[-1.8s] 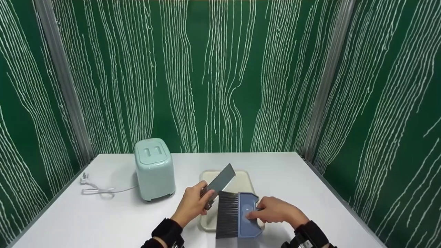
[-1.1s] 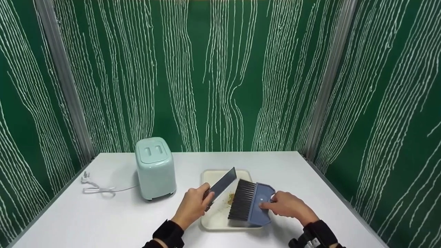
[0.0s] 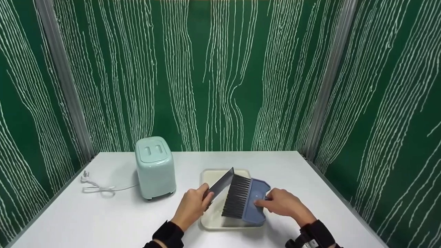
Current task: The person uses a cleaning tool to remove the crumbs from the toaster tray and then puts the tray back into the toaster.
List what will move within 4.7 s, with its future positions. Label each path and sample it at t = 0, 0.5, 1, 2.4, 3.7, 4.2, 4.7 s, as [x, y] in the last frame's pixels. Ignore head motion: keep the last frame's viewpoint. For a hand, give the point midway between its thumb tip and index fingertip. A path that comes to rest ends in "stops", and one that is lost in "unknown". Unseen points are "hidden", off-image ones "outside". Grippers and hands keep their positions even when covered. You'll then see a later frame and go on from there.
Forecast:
blue hand brush with black bristles: [248, 200] [250, 203] [249, 205] [235, 221] [249, 202] stops
right hand: [271, 206] [272, 208] [272, 210] [260, 223] [271, 208] stops

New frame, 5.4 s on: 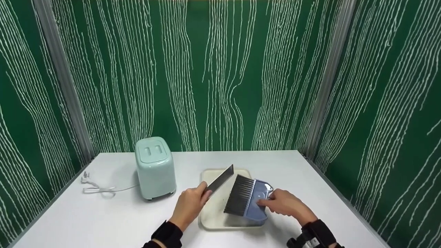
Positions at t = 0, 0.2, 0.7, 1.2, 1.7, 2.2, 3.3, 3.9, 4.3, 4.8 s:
metal toaster crumb tray: [218, 180] [216, 180] [212, 181] [209, 181] [210, 182] [210, 183] [216, 181] [212, 178] [206, 181] [188, 195]
blue hand brush with black bristles: [250, 198] [256, 188] [274, 183] [293, 190] [295, 195] stops
left hand: [217, 190] [216, 189] [214, 189] [210, 189] [211, 190] [214, 190] [219, 186] [218, 185] [211, 186] [183, 169]
right hand: [273, 205] [275, 196] [294, 192] [310, 199] [314, 204] [317, 203] [231, 192] [218, 190] [213, 192] [198, 205]

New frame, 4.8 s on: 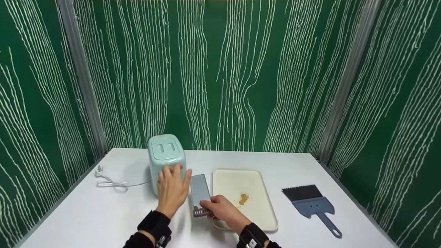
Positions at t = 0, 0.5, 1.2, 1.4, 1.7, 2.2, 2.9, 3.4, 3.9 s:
metal toaster crumb tray: [200, 194] [182, 209] [175, 208] [175, 206] [174, 205] [173, 203] [173, 201] stops
left hand: [195, 168] [180, 160] stops
right hand: [210, 204] [195, 217] [187, 215] [186, 213] [185, 210] [185, 206] [186, 203] stops

